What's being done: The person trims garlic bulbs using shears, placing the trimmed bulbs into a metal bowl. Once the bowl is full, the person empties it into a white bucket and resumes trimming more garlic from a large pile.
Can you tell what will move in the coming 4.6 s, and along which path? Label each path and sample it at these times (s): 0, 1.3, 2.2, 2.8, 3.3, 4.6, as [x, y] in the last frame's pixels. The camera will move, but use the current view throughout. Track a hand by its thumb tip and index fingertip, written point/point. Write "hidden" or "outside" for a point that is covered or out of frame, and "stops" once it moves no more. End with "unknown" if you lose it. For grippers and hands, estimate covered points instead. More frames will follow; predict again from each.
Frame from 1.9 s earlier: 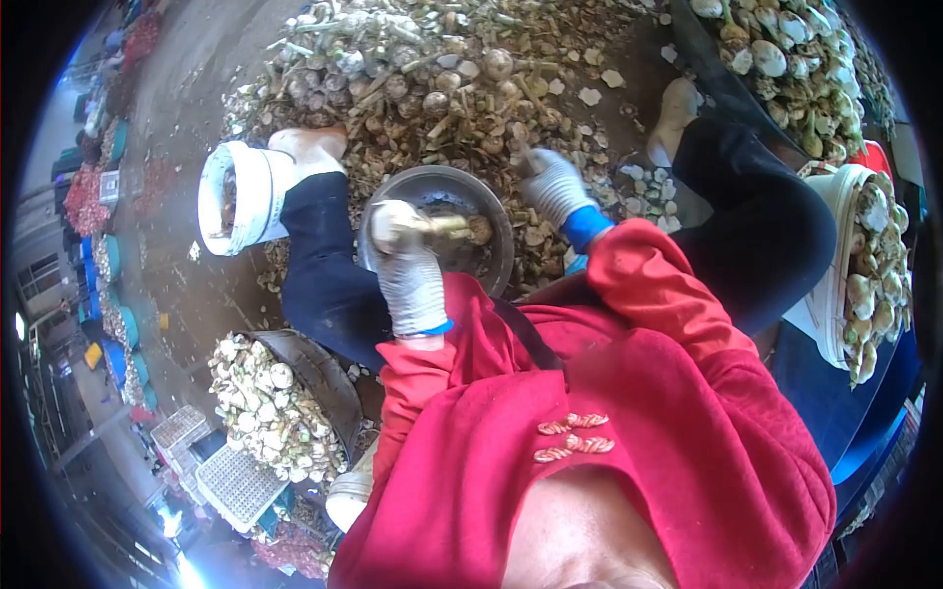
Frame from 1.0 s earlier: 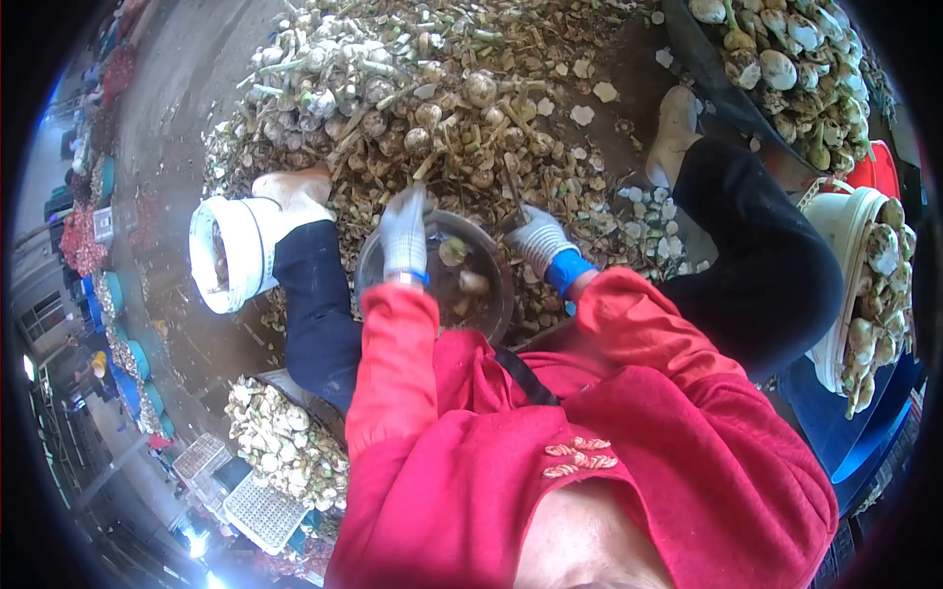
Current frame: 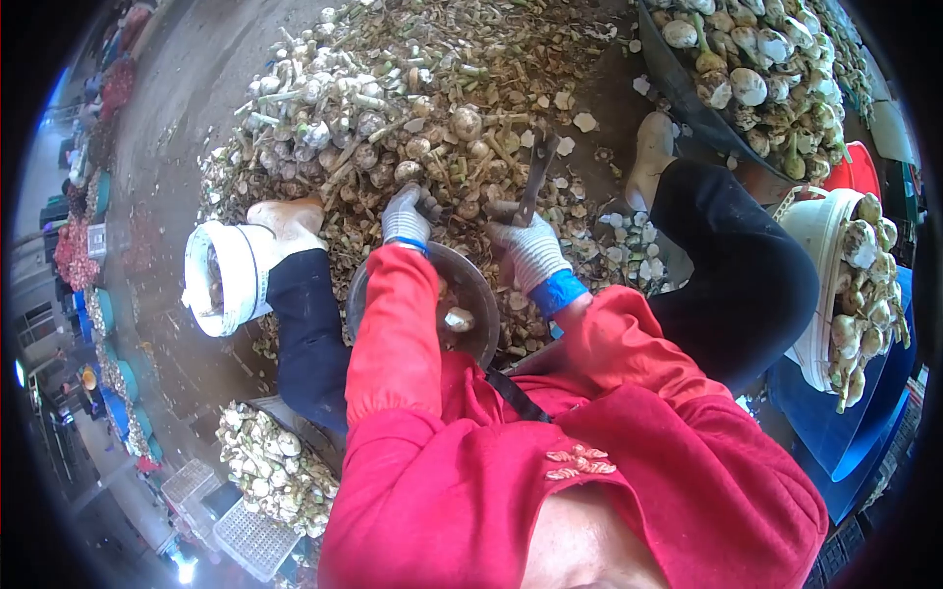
wide-bladed metal trimming knife: [536, 174] [432, 341] [448, 272] [486, 213] [522, 191] [445, 324]
garlic bulb with brown stalk: [408, 174] [415, 344] [399, 330] hidden hidden hidden
garlic bulb with greenish stalk: hidden hidden hidden [411, 170] [397, 243] [429, 302]
left hand: [411, 184]/[417, 185] [451, 343]/[414, 310] [390, 320]/[397, 289] [407, 187]/[400, 155] [406, 268]/[414, 249] [453, 319]/[439, 307]
right hand: [491, 228]/[492, 213] [470, 327]/[464, 314] [470, 301]/[466, 289] [480, 269]/[478, 256] [468, 249]/[467, 230] [482, 304]/[481, 293]

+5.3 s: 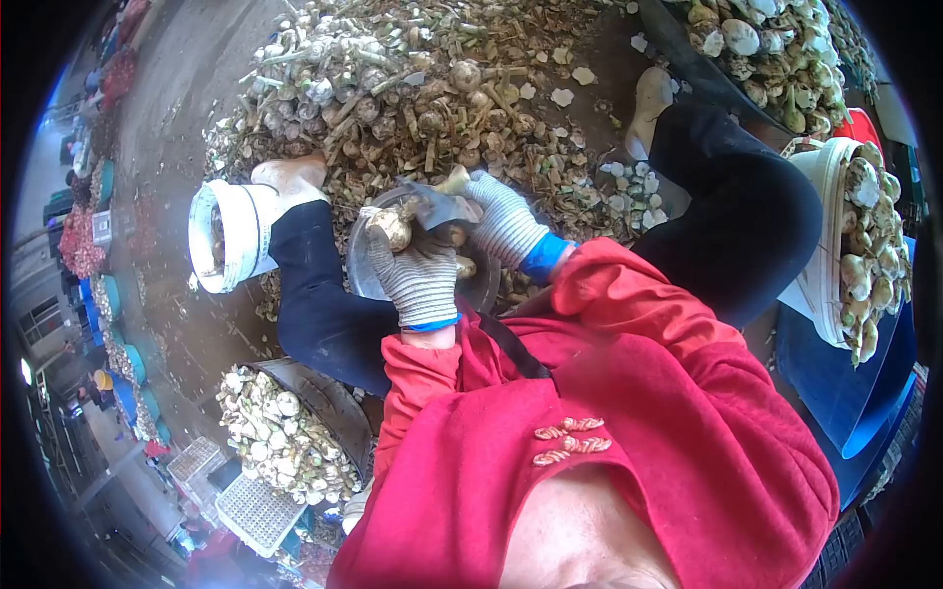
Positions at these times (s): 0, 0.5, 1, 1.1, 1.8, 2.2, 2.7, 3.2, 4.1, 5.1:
wide-bladed metal trimming knife: [441, 206] [508, 146] [530, 114] [534, 108] [434, 253] [447, 253] [442, 220] [513, 162] [433, 215] [446, 210]
garlic bulb with long stalk: hidden [430, 115] [445, 135] [454, 164] [420, 235] [429, 234] [376, 232] [419, 233] hidden hidden
garlic bulb with brown stalk: hidden hidden hidden hidden hidden hidden hidden hidden [417, 195] [389, 218]
left hand: [366, 228]/[391, 202] [411, 159]/[392, 154] [414, 168]/[410, 163] [422, 196]/[415, 181] [456, 256]/[422, 225] [458, 262]/[430, 237] [363, 238]/[383, 211] [404, 224]/[385, 212] [441, 222]/[419, 178] [352, 226]/[407, 193]
right hand: [460, 218]/[458, 200] [490, 188]/[493, 180] [487, 153]/[489, 146] [484, 147]/[481, 139] [479, 241]/[472, 232] [497, 228]/[490, 218] [469, 227]/[462, 213] [503, 198]/[505, 189] [475, 214]/[468, 203] [474, 222]/[463, 206]

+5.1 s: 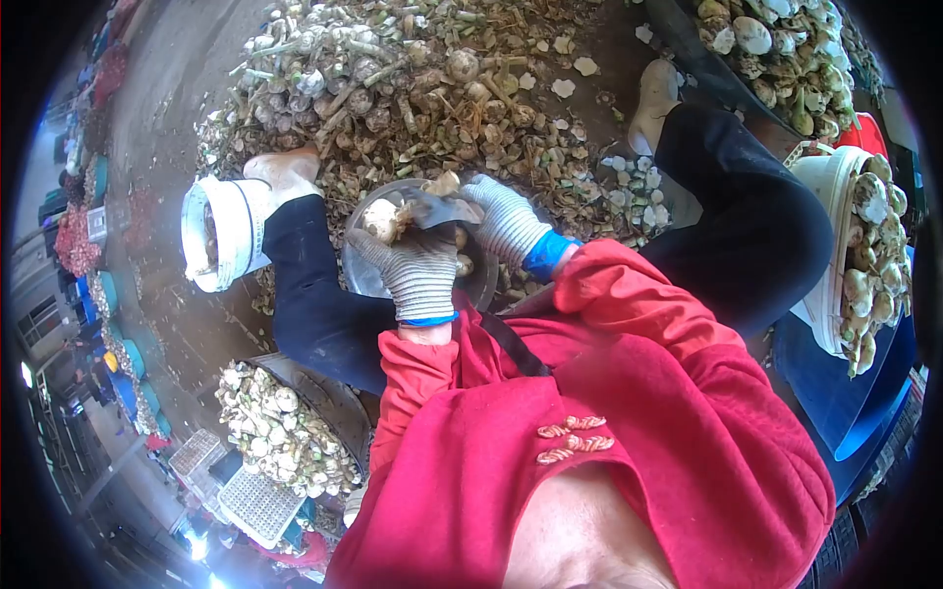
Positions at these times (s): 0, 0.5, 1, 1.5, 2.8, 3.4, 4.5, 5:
wide-bladed metal trimming knife: [442, 209] [535, 129] [552, 110] [476, 149] [485, 175] [529, 137] [446, 246] [536, 144]
round garlic bulb with green stalk: hidden hidden [504, 164] [438, 162] [391, 206] hidden hidden hidden
garlic bulb with ragged stalk: hidden hidden hidden hidden hidden [431, 77] [437, 222] [388, 238]
left hand: [345, 231]/[401, 194] [435, 175]/[422, 171] [505, 175]/[491, 153] [462, 182]/[432, 144] [370, 207]/[396, 193] [443, 85]/[422, 93] [473, 246]/[431, 209] [411, 244]/[388, 217]
right hand: [472, 222]/[460, 205] [512, 174]/[514, 166] [512, 149]/[518, 139] [501, 167]/[497, 159] [504, 205]/[502, 195] [504, 168]/[506, 159] [489, 231]/[482, 218] [522, 174]/[519, 170]

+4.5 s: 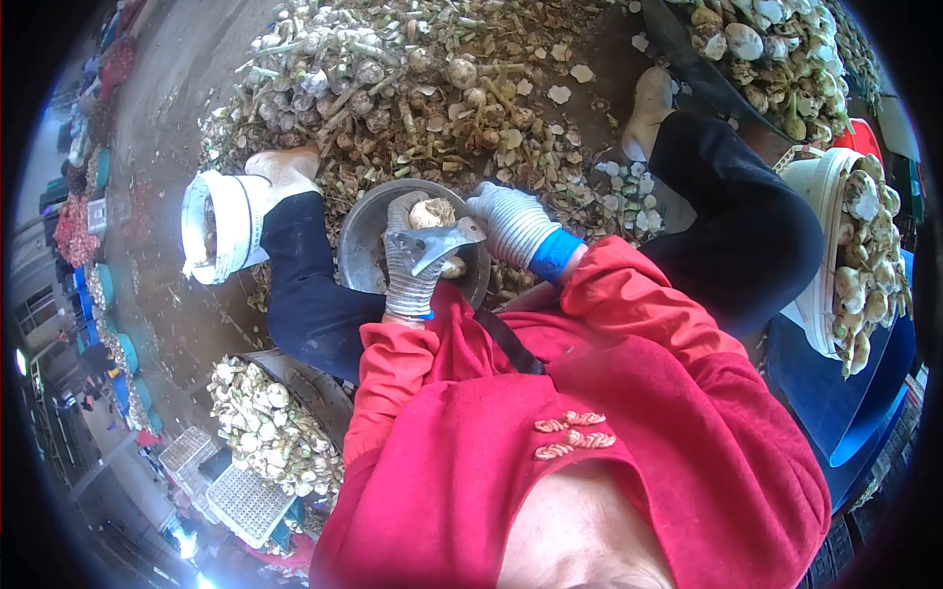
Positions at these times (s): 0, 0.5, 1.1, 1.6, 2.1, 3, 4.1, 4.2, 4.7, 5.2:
wide-bladed metal trimming knife: [439, 241] [530, 146] [531, 161] [562, 118] [552, 111] [463, 133] [450, 201] [443, 203] [560, 129] [542, 106]
garlic bulb with ragged stalk: [430, 216] [383, 228] [354, 240] hidden hidden hidden hidden hidden hidden hidden
garlic bulb with loose skin: hidden hidden hidden hidden [466, 131] [418, 190] [388, 211] [396, 210] hidden hidden
left hand: [465, 240]/[425, 205] [404, 233]/[383, 208] [341, 236]/[376, 226] [502, 115]/[506, 105] [450, 149]/[449, 136] [443, 201]/[413, 166] [388, 213]/[394, 193] [396, 212]/[406, 189] [449, 181]/[437, 162] [481, 134]/[479, 120]
right hand: [481, 227]/[475, 215] [516, 175]/[513, 171] [520, 201]/[521, 194] [520, 149]/[525, 145] [513, 143]/[517, 136] [453, 191]/[449, 178] [469, 208]/[466, 196] [463, 206]/[459, 195] [525, 155]/[529, 149] [497, 138]/[501, 124]

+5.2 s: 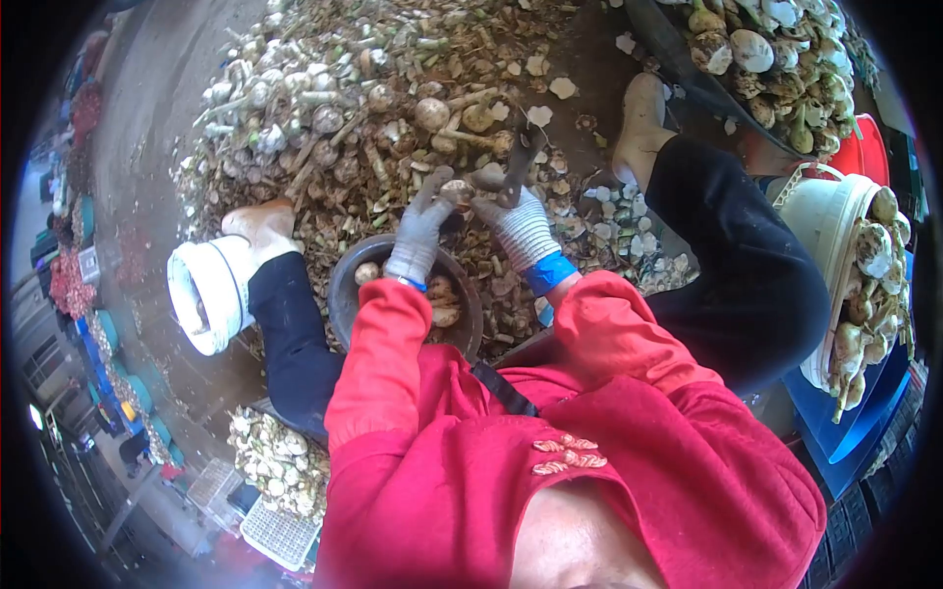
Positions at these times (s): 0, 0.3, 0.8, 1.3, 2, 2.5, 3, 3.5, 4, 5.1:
wide-bladed metal trimming knife: [520, 159] [448, 207] [417, 328] [433, 281] [568, 168] [558, 157] [409, 311] [425, 278] [440, 248] [526, 139]
small garlic bulb: [457, 193] [397, 278] [405, 306] [363, 299] hidden hidden hidden hidden hidden hidden
brownish garlic bulb with stalk: [501, 143] [501, 143] [501, 143] [501, 143] [501, 143] [487, 156] [395, 293] [376, 350] [362, 305] hidden
large garlic bulb with thick stalk: [430, 113] [430, 113] [430, 113] [430, 113] [430, 113] [430, 113] [430, 113] [430, 113] [430, 113] [406, 147]
left hand: [455, 197]/[451, 174] [422, 288]/[392, 259] [426, 320]/[402, 302] [343, 311]/[371, 282] [444, 199]/[448, 187] [486, 171]/[477, 140] [424, 302]/[386, 276] [413, 346]/[361, 320] [330, 314]/[362, 278] [419, 162]/[394, 140]
right hand: [473, 206]/[476, 184] [441, 274]/[432, 253] [459, 308]/[448, 296] [454, 290]/[450, 276] [519, 190]/[526, 181] [510, 187]/[518, 176] [457, 296]/[448, 283] [511, 210]/[510, 206] [460, 270]/[455, 257] [465, 189]/[465, 174]

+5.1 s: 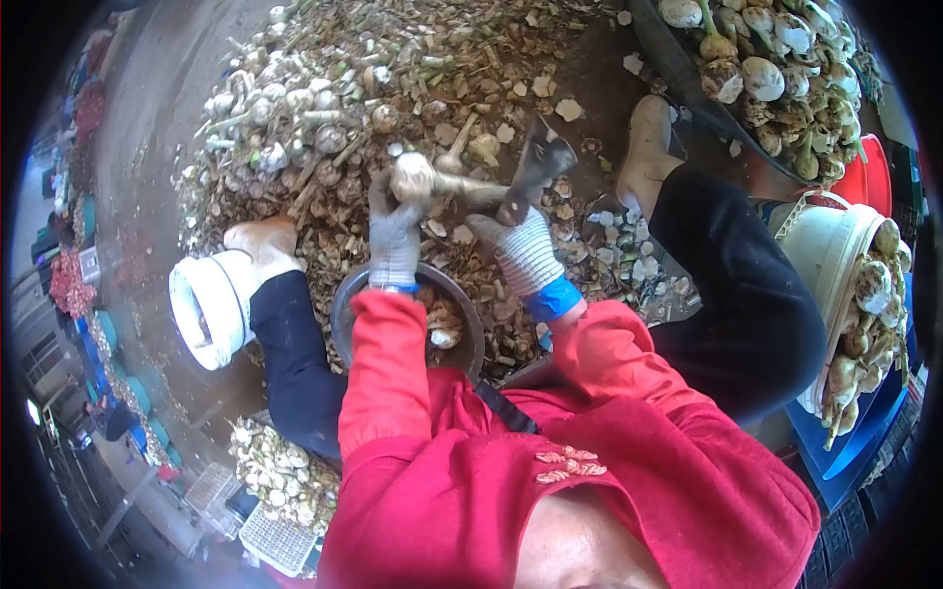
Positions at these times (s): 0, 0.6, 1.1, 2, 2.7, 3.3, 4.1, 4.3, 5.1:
wide-bladed metal trimming knife: [533, 174] [406, 350] [429, 321] [462, 279] [394, 165] [404, 292] [455, 260] [424, 331] hidden
large garlic bulb with thick stalk: [411, 177] [394, 327] [404, 389] [332, 349] [426, 298] stops
small garlic bulb with slender stalk: [448, 163] [448, 163] [448, 163] [448, 163] [423, 228] [404, 285] [351, 321] [358, 314] hidden
left hand: [424, 193]/[399, 168] [428, 367]/[386, 322] [437, 410]/[366, 376] [300, 387]/[337, 337] [412, 327]/[387, 306] [422, 329]/[378, 300] [353, 364]/[348, 340] [339, 349]/[362, 320] [387, 323]/[371, 298]
right hand: [471, 225]/[471, 208] [454, 332]/[443, 322] [523, 248]/[522, 243] [489, 304]/[480, 289] [432, 174]/[421, 161] [432, 317]/[426, 299] [474, 288]/[470, 276] [450, 333]/[442, 312] [475, 138]/[474, 124]

